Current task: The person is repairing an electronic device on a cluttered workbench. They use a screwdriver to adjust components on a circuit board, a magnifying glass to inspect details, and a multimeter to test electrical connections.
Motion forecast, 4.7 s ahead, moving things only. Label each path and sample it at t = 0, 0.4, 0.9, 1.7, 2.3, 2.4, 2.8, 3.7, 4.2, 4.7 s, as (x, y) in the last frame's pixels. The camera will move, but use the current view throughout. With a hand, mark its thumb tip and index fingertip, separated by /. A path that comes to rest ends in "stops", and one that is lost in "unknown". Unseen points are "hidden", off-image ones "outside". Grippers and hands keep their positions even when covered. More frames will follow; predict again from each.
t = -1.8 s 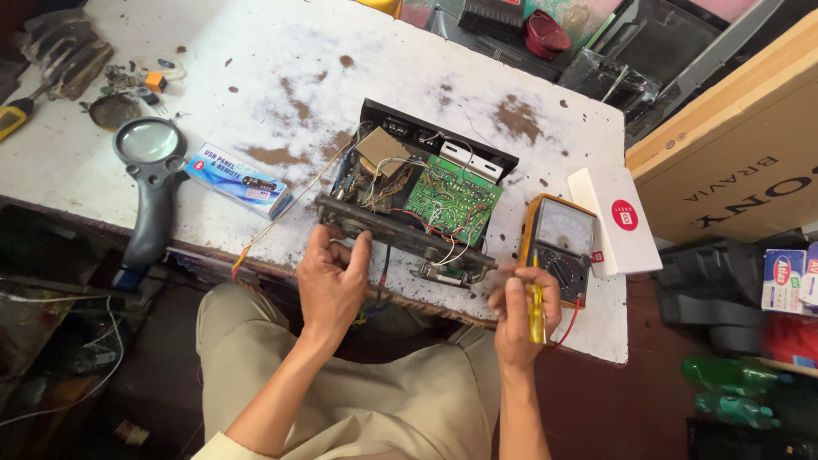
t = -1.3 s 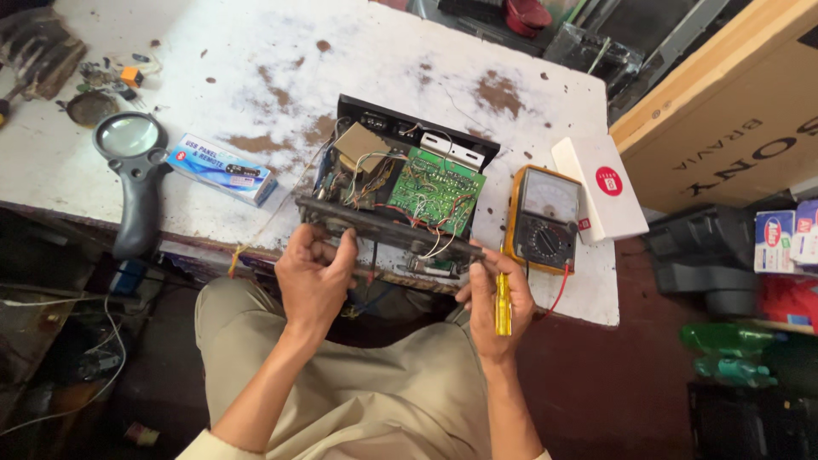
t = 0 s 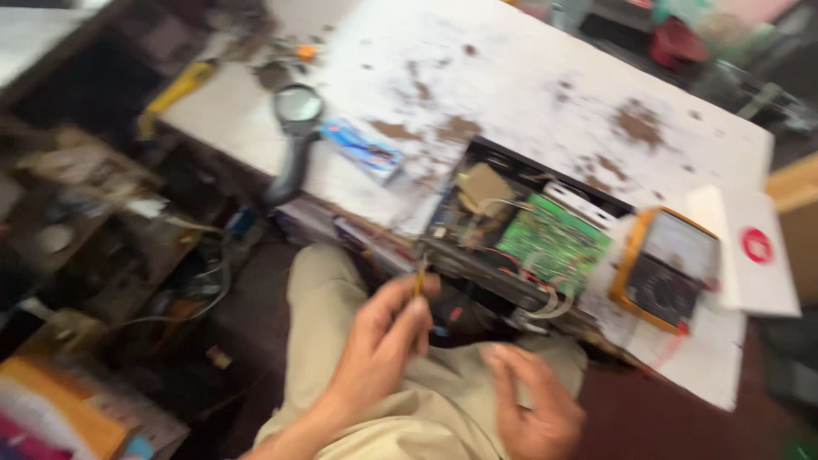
yellow screwdriver: (421, 291) (409, 76) (402, 89) (404, 99) stops
black multimeter probe: hidden hidden hidden hidden (544, 414) (539, 374) (573, 401) (473, 241) (490, 233) (491, 242)
left hand: (420, 303)/(431, 285) (416, 105)/(413, 81) (425, 87)/(418, 38) (538, 454)/(573, 432) (556, 410)/(541, 404) (551, 416)/(548, 406) (552, 433)/(579, 400) (481, 243)/(483, 228) (482, 260)/(494, 236) (487, 260)/(501, 239)
right hand: (505, 361)/(511, 345) (548, 371)/(553, 356) (650, 397)/(652, 391) (533, 436)/(536, 424) outside outside (577, 435)/(604, 419) (578, 382)/(577, 384) (547, 446)/outside (683, 452)/(677, 440)

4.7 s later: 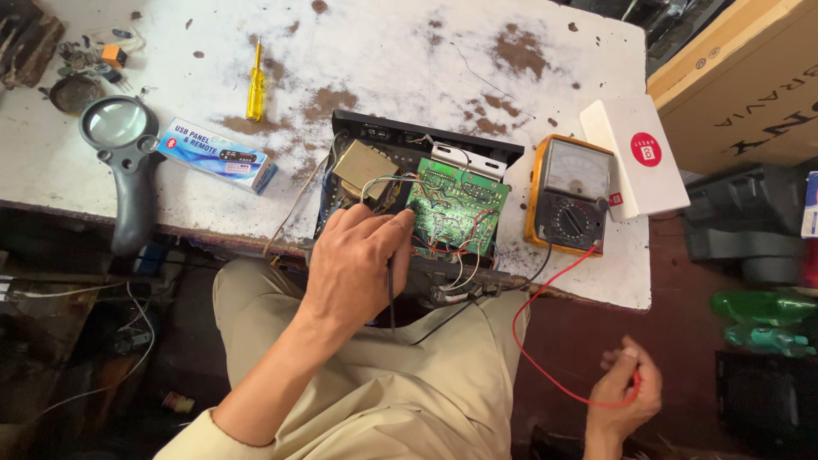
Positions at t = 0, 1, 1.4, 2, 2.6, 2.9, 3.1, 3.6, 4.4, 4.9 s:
red multimeter probe: (635, 373) (558, 265) (492, 234) (506, 229) (491, 221) (491, 220) (491, 220) (494, 218) (460, 213) (464, 209)
right hand: (631, 351)/(625, 341) (569, 286)/(583, 275) (492, 243)/(507, 244) (502, 235)/(514, 243) (491, 228)/(501, 234) (489, 227)/(500, 234) (489, 226)/(499, 234) (494, 225)/(503, 233) (459, 226)/(468, 224) (460, 220)/(469, 222)

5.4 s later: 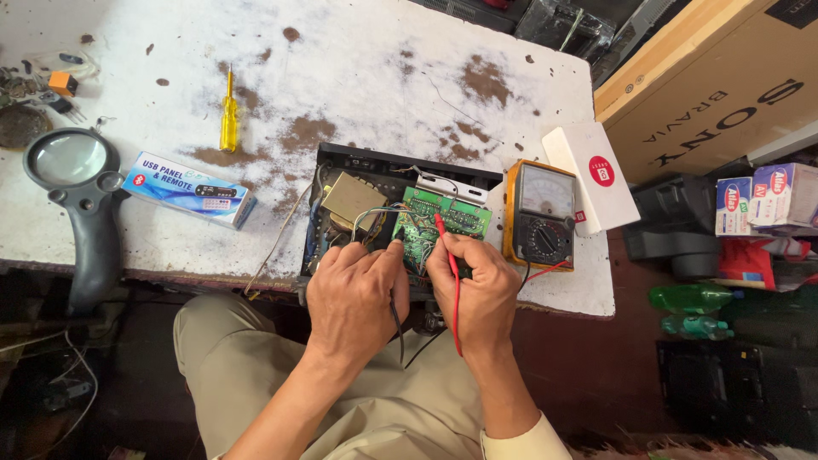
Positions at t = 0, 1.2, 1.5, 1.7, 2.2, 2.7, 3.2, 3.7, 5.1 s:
black multimeter probe: (397, 243) (398, 242) (397, 243) (399, 242) (398, 243) (397, 243) (426, 284) hidden hidden
red multimeter probe: (442, 229) (441, 228) (441, 228) (440, 229) (441, 229) (442, 224) (568, 301) (538, 345) hidden
left hand: (395, 265)/(399, 246) (396, 264)/(400, 244) (397, 264)/(400, 245) (397, 265)/(401, 245) (397, 265)/(400, 245) (397, 265)/(400, 245) (438, 311)/(443, 288) (525, 408)/(542, 373) (59, 353)/(45, 351)
right hand: (440, 241)/(448, 241) (438, 242)/(447, 238) (437, 241)/(448, 237) (438, 242)/(446, 238) (438, 243)/(447, 238) (441, 243)/(450, 238) (562, 329)/(566, 317) (521, 388)/(545, 352) unknown

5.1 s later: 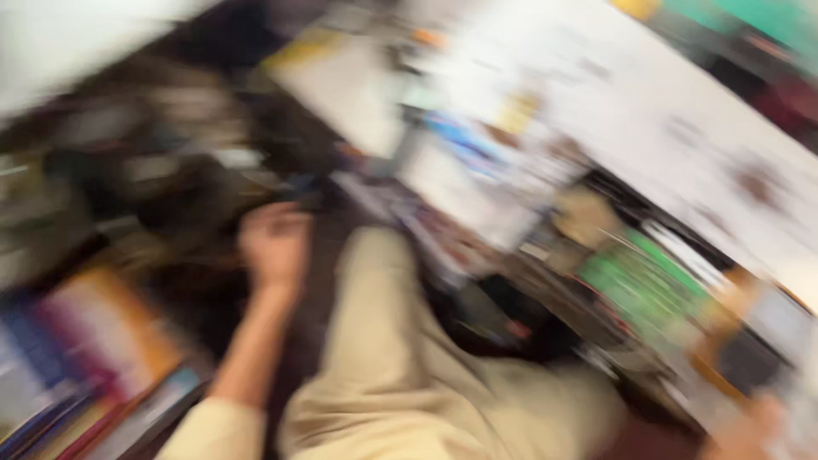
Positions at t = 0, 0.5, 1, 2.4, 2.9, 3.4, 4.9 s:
thin twisted power cord: hidden hidden hidden hidden hidden (272, 239) (404, 396)
left hand: (294, 207)/(288, 201) (381, 240)/(383, 233) (469, 343)/(476, 327) (363, 137)/(350, 123) (271, 161)/(255, 156) (222, 109)/(230, 134) outside/(498, 449)

